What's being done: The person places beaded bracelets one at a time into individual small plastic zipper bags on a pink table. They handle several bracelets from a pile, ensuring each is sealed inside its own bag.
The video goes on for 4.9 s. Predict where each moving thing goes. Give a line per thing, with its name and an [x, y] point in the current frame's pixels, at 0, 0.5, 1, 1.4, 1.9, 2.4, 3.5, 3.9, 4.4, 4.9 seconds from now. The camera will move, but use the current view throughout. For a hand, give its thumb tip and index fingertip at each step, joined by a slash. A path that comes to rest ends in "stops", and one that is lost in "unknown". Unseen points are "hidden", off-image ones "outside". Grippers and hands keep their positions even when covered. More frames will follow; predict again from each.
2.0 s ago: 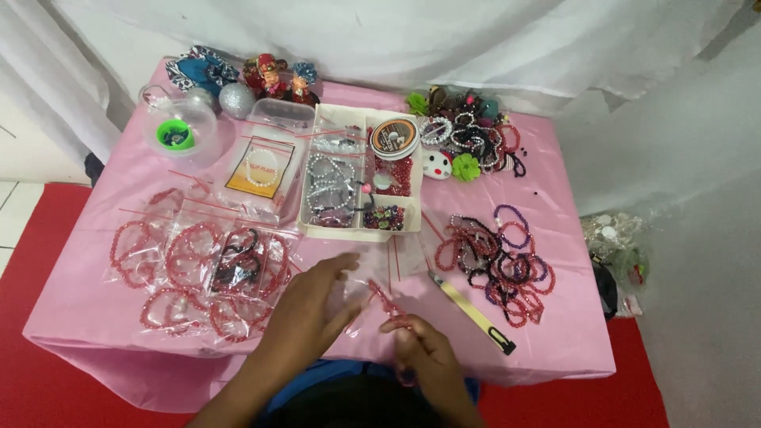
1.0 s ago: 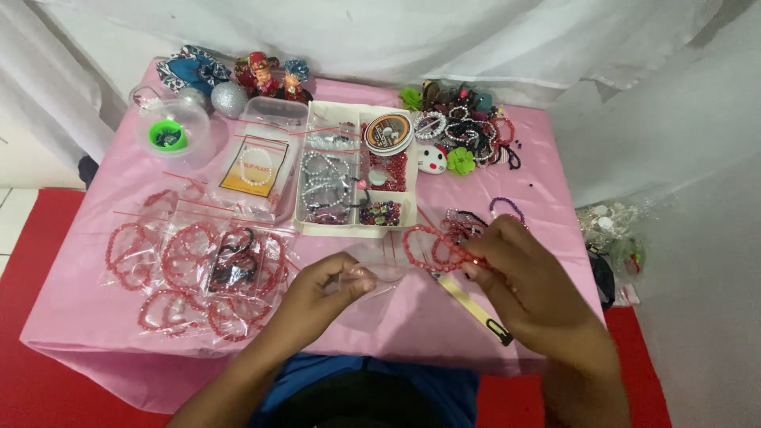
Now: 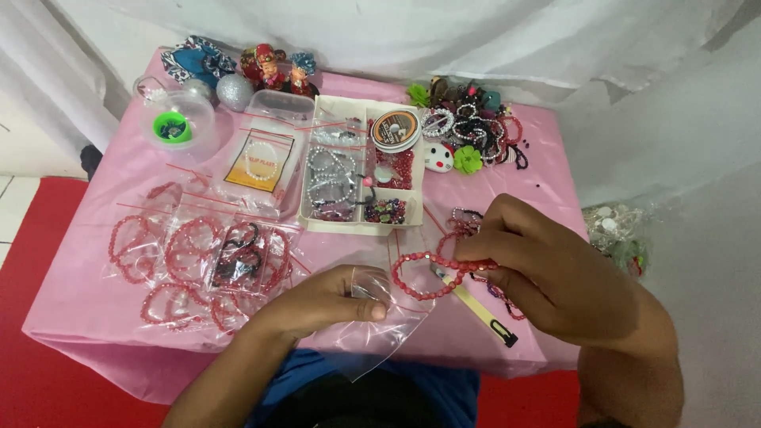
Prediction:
red beaded bracelet: [430, 273] [421, 283] [403, 292] [389, 262] [392, 281] [381, 282] [378, 283] [361, 292] [353, 299] [359, 288]
clear zipper bag: [378, 321] [399, 320] [398, 309] [370, 286] [384, 295] [375, 293] [378, 292] [367, 294] [357, 301] [362, 293]
left hand: [386, 313]/[385, 310] [391, 304]/[402, 299] [396, 289]/[401, 288] [362, 261]/[364, 260] [389, 275]/[391, 267] [375, 269]/[379, 267] [385, 275]/[389, 265] [377, 279]/[379, 275] [371, 285]/[377, 276] [369, 286]/[374, 270]
right hand: [485, 271]/[452, 259] [461, 281]/[434, 282] [423, 271]/[409, 269] [436, 250]/[424, 240] [417, 255]/[402, 247] [421, 270]/[415, 250] [417, 257]/[399, 248] [395, 269]/[384, 251] [383, 280]/[372, 280] [389, 281]/[380, 271]

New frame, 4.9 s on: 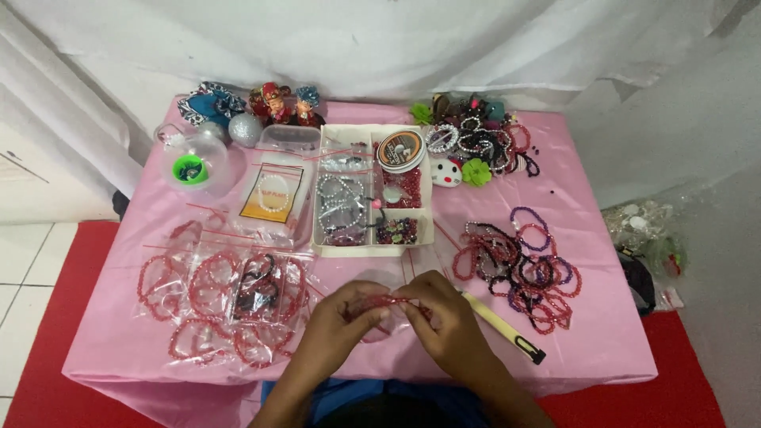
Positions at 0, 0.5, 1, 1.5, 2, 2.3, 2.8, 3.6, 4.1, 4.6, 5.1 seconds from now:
red beaded bracelet: [376, 314] [380, 327] [376, 296] [374, 297] [388, 324] [385, 302] [382, 312] [378, 315] [408, 297] [412, 302] [391, 327]
clear zipper bag: [379, 319] [381, 328] [379, 296] [379, 297] [388, 319] [384, 301] [382, 310] [379, 315] [408, 293] [414, 296] [391, 322]
left hand: [386, 311]/[390, 294] [388, 301]/[403, 290] [366, 274]/[380, 260] [369, 277]/[385, 262] [391, 305]/[405, 285] [379, 291]/[390, 281] [379, 295]/[393, 281] [378, 293]/[399, 277] [408, 322]/[403, 280] [398, 331]/[402, 298] [391, 298]/[402, 297]
right hand: [404, 305]/[395, 295] [411, 300]/[406, 295] [417, 292]/[408, 257] [410, 292]/[400, 276] [413, 291]/[405, 271] [416, 286]/[415, 257] [406, 304]/[397, 291] [411, 300]/[411, 297] [445, 284]/[450, 283] [456, 284]/[452, 280] [424, 302]/[414, 289]

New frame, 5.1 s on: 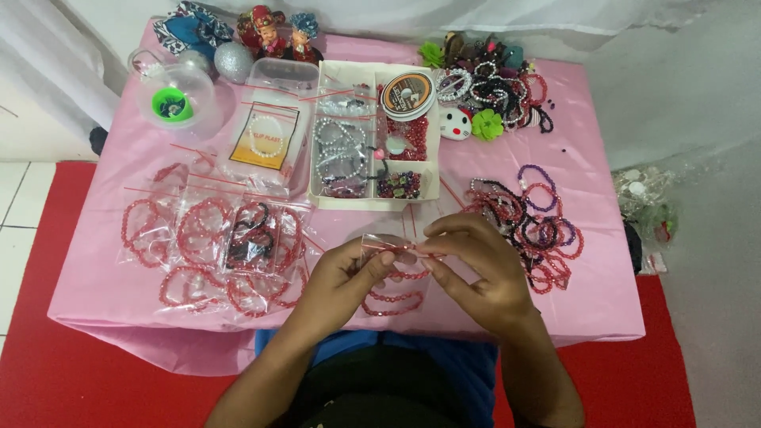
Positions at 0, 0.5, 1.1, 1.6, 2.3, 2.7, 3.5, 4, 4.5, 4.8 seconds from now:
red beaded bracelet: [394, 282] [391, 271] [390, 276] [396, 287] hidden hidden [188, 248] [197, 261] [201, 254] [201, 254]
clear zipper bag: [394, 277] [391, 270] [392, 272] [399, 278] [394, 292] [387, 301] [193, 242] [198, 250] [203, 245] [203, 245]
clear zipper bag: hidden hidden hidden hidden hidden hidden [374, 240] [379, 267] [394, 260] [419, 244]
clear zipper bag: hidden hidden hidden hidden hidden hidden [381, 231] [389, 259] [384, 250] [404, 242]
left hand: [395, 252]/[406, 251] [399, 252]/[411, 249] [392, 257]/[411, 249] [382, 261]/[390, 262] [383, 280]/[388, 285] [372, 286]/[384, 292] [190, 195]/[165, 155] [276, 220]/[251, 186] [337, 259]/[339, 241] [379, 293]/[384, 273]
right hand: [430, 258]/[421, 244] [429, 265]/[422, 254] [405, 280]/[398, 262] [437, 260]/[435, 252] [404, 295]/[406, 274] [401, 304]/[394, 303] [378, 297]/[385, 259] [382, 333]/[390, 300] [401, 285]/[399, 272] [434, 260]/[428, 254]

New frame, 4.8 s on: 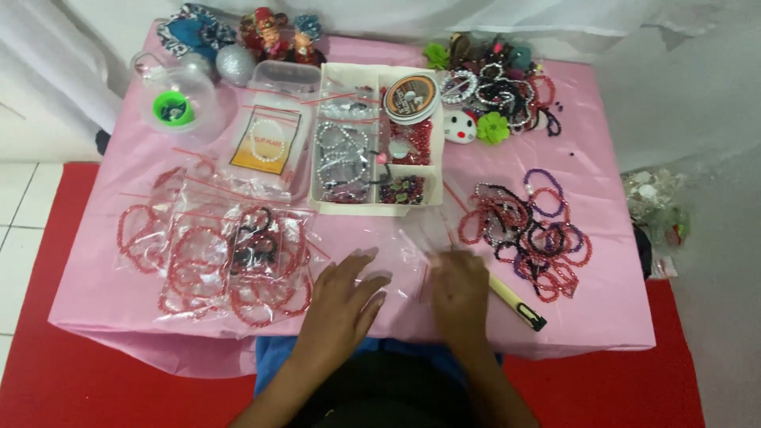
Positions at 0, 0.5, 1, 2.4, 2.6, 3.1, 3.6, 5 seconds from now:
clear zipper bag: [422, 247] [430, 259] [382, 273] [379, 295] [385, 293] [399, 299] [408, 305] [398, 325]
left hand: [380, 298]/[386, 278] [401, 296]/[404, 260] [377, 286]/[368, 295] [381, 316]/[362, 328] [393, 322]/[374, 332] [368, 290]/[365, 251] [365, 284]/[369, 256] [391, 311]/[402, 318]
right hand: [437, 264]/[432, 258] [459, 262]/[465, 259] [444, 285]/[451, 272] [392, 318]/[387, 317] [390, 322]/[394, 315] [408, 328]/[400, 297] [417, 349]/[417, 278] [519, 180]/[544, 187]

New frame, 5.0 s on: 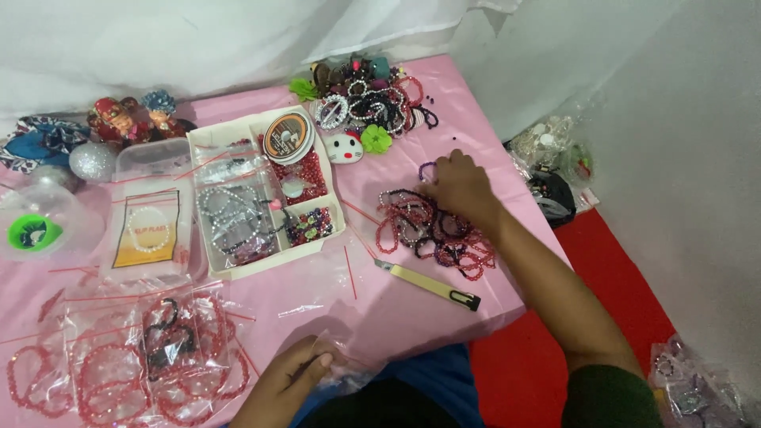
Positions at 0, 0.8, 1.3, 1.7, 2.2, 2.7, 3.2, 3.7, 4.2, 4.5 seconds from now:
clear zipper bag: [342, 366] [333, 341] [322, 337] [322, 329] [327, 326] [319, 333] [320, 345] [324, 344] [309, 338] [308, 331]
purple beaded bracelet: [433, 177] [411, 196] [352, 299] [344, 299] [344, 302] [333, 328] [333, 333] [332, 339] [317, 344] [315, 334]
left hand: [330, 356]/[346, 356] [337, 347]/[335, 345] [337, 328]/[322, 330] [329, 327]/[317, 324] [323, 328]/[321, 333] [317, 328]/[321, 329] [319, 332]/[324, 330] [319, 332]/[330, 324] [311, 320]/[327, 301] [307, 322]/[308, 291]
right hand: [417, 182]/[440, 180] [415, 187]/[414, 179] [367, 305]/[361, 283] [355, 299]/[351, 282] [352, 295]/[348, 281] [343, 326]/[340, 296] [345, 313]/[344, 309] [339, 312]/[332, 303] [327, 326]/[315, 313] [333, 317]/[308, 305]

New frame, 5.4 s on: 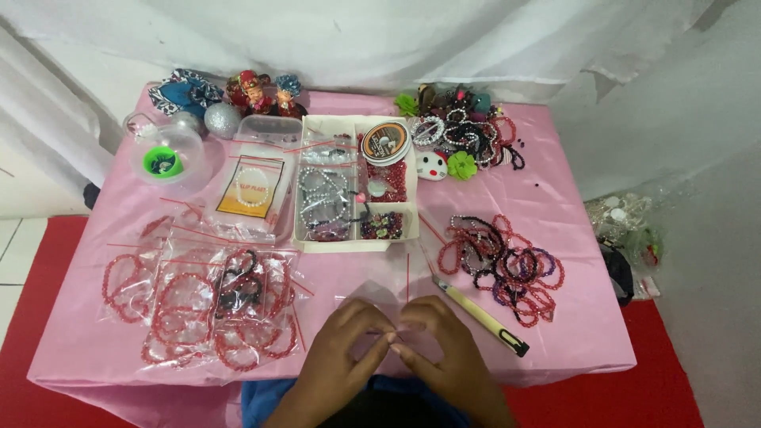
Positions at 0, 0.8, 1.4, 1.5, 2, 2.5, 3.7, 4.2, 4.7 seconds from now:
clear zipper bag: [390, 345] [351, 354] [289, 321] [269, 306] [241, 184] [255, 178] [264, 186] stops
clear zipper bag: [376, 276] [376, 276] [376, 276] [376, 276] [376, 276] [381, 295] [375, 327] [390, 330] [387, 345]
purple beaded bracelet: hidden [350, 356] [283, 336] [273, 314] [238, 187] [252, 178] [262, 189] stops
left hand: [392, 334]/[389, 333] [350, 329]/[351, 332] [275, 303]/[281, 297] [246, 275]/[245, 270] [246, 176]/[224, 149] [273, 188]/[261, 166] [348, 303]/[341, 304] [362, 322]/[344, 302] [387, 363]/[384, 369]
right hand: [395, 344]/[398, 323] [380, 357]/[381, 357] [393, 352]/[415, 371] [403, 340]/[415, 363] [398, 336]/[403, 347] [377, 359]/[380, 320] [398, 351]/[394, 349] [407, 333]/[420, 351] [380, 349]/[400, 361]

